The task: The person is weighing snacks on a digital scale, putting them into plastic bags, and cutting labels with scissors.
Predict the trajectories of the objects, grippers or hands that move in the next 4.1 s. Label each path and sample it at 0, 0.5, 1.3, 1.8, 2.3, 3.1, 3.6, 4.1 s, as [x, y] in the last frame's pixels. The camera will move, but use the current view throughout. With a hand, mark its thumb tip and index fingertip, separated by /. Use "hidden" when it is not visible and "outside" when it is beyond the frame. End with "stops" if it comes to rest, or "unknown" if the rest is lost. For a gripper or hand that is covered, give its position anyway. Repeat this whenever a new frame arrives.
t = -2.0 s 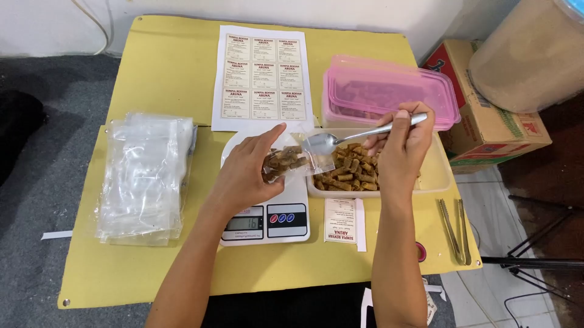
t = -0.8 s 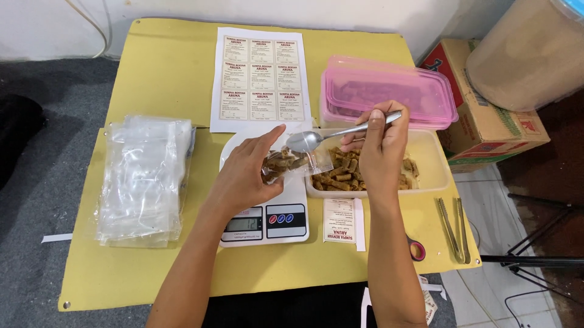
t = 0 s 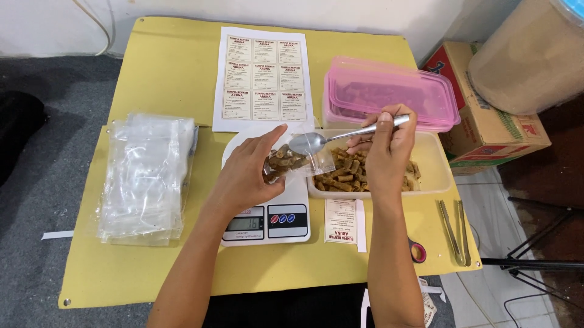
metal spoon: [349, 133] [350, 135] [386, 137] [387, 139] stops
clear plastic bag of snacks: [288, 161] [290, 162] [269, 150] [269, 152] [260, 162] stops
left hand: [282, 182]/[285, 126] [281, 182]/[287, 129] [273, 167]/[253, 119] [286, 166]/[250, 122] [244, 139]/[223, 112] [230, 140]/[222, 116] [234, 141]/[224, 118] [235, 142]/[236, 129]
right hand: [391, 117]/[387, 110] [392, 117]/[389, 111] [431, 128]/[431, 123] [430, 129]/[430, 125] [428, 128]/[424, 132] stops

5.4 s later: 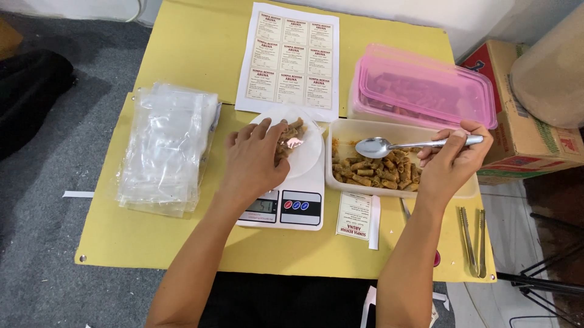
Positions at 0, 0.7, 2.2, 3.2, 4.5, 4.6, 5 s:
metal spoon: [419, 144] [418, 145] [419, 145] [420, 145] [387, 145] stops
clear plastic bag of snacks: [287, 142] [282, 141] [282, 140] [287, 138] [316, 149] stops
left hand: [279, 160]/[283, 126] [290, 143]/[276, 117] [294, 143]/[274, 111] [281, 162]/[281, 113] [297, 169]/[320, 134] stops
right hand: [462, 134]/[460, 129] [463, 132]/[459, 129] [464, 131]/[460, 129] [462, 134]/[468, 123] [418, 128]/[420, 116] [417, 128]/[419, 116] [412, 131]/[410, 121]

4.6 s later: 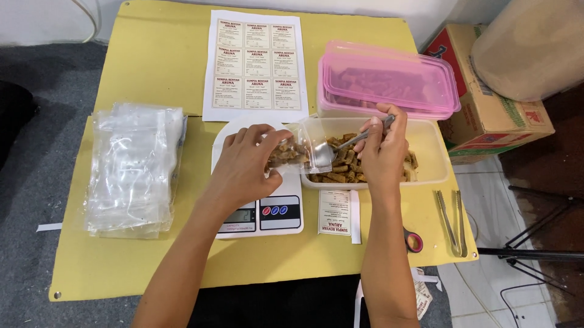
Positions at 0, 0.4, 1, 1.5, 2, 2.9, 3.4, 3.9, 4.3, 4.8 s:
metal spoon: [353, 140] [351, 140] [359, 139] [379, 132] [357, 131] [360, 133] [356, 134] [349, 140] stops
clear plastic bag of snacks: [287, 152] [285, 153] [266, 147] [270, 151] [274, 153] [274, 151] [264, 147] stops
left hand: [273, 174]/[287, 135] [273, 175]/[288, 138] [255, 168]/[269, 129] [259, 171]/[274, 129] [263, 173]/[274, 130] [264, 173]/[274, 131] [253, 168]/[261, 125] stops
right hand: [380, 120]/[381, 108] [376, 123]/[373, 113] [394, 122]/[393, 113] [429, 119]/[432, 109] [398, 117]/[404, 106] [405, 120]/[410, 109] [386, 120]/[386, 112] [380, 122]/[377, 116] stops

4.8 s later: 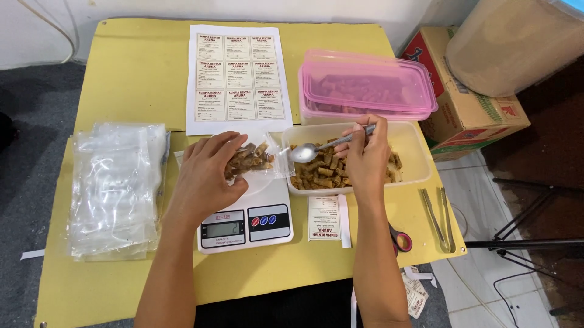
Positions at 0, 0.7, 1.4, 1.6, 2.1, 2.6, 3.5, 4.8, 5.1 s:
metal spoon: [333, 143] [336, 148] [333, 140] [338, 135] [331, 141] [329, 141] [329, 154] [308, 178] [308, 178]
clear plastic bag of snacks: [250, 159] [252, 161] [256, 163] [256, 162] [256, 164] [256, 164] [253, 161] [236, 159] [246, 165]
left hand: [240, 182]/[246, 139] [240, 182]/[247, 140] [246, 185]/[254, 143] [246, 184]/[253, 141] [250, 186]/[256, 143] [250, 186]/[256, 143] [246, 184]/[249, 139] [250, 188]/[193, 136] [231, 179]/[200, 136]
right hand: [363, 128]/[359, 123] [368, 128]/[364, 123] [371, 119]/[371, 111] [374, 119]/[376, 112] [371, 123]/[370, 117] [368, 125]/[368, 118] [342, 150]/[348, 153] [236, 215]/[246, 166] [256, 196]/[259, 164]

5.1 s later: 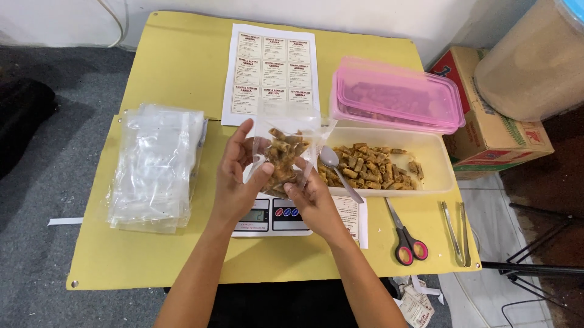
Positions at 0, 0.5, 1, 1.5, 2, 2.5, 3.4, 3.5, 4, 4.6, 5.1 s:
clear plastic bag of snacks: [284, 155] [256, 154] [243, 150] [246, 150] [251, 153] [257, 155] [256, 149] [258, 147] [261, 149] [268, 148] [267, 144]
left hand: [272, 165]/[247, 123] [266, 158]/[262, 153] [254, 149]/[249, 150] [259, 151]/[253, 148] [263, 154]/[258, 158] [263, 158]/[260, 145] [273, 150]/[265, 150] [271, 148]/[266, 139] [273, 161]/[264, 138] [263, 158]/[262, 128] [245, 151]/[241, 134]
right hand: [288, 186]/[293, 157] [288, 192]/[285, 172] [291, 223]/[282, 215] [289, 228]/[282, 224] [290, 230]/[283, 226] [291, 229]/[283, 222] [289, 169]/[290, 158] [292, 163]/[289, 158] [294, 165]/[292, 165] [300, 161]/[302, 163] [290, 159]/[288, 157]

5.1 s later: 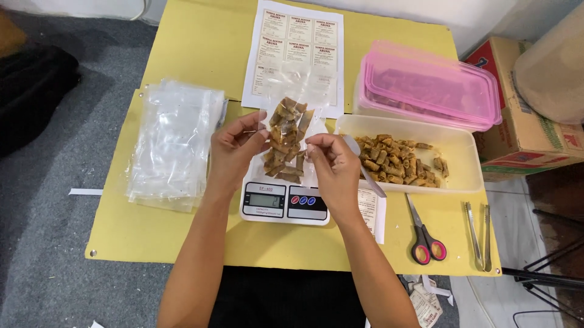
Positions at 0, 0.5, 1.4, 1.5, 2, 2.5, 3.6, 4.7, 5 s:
clear plastic bag of snacks: [289, 128] [290, 129] [286, 122] [286, 123] [289, 126] [283, 119] stops
left hand: [267, 133]/[264, 115] [266, 136]/[261, 114] [261, 130]/[259, 112] [261, 129]/[259, 111] [265, 133]/[264, 113] [257, 126]/[256, 109] stops
right hand: [312, 145]/[310, 142] [318, 139]/[316, 135] [319, 147]/[320, 145] [319, 148]/[321, 147] [320, 150]/[322, 150] [306, 188]/[306, 186] [318, 198]/[299, 201] [321, 173]/[308, 169] [307, 151]/[304, 147]

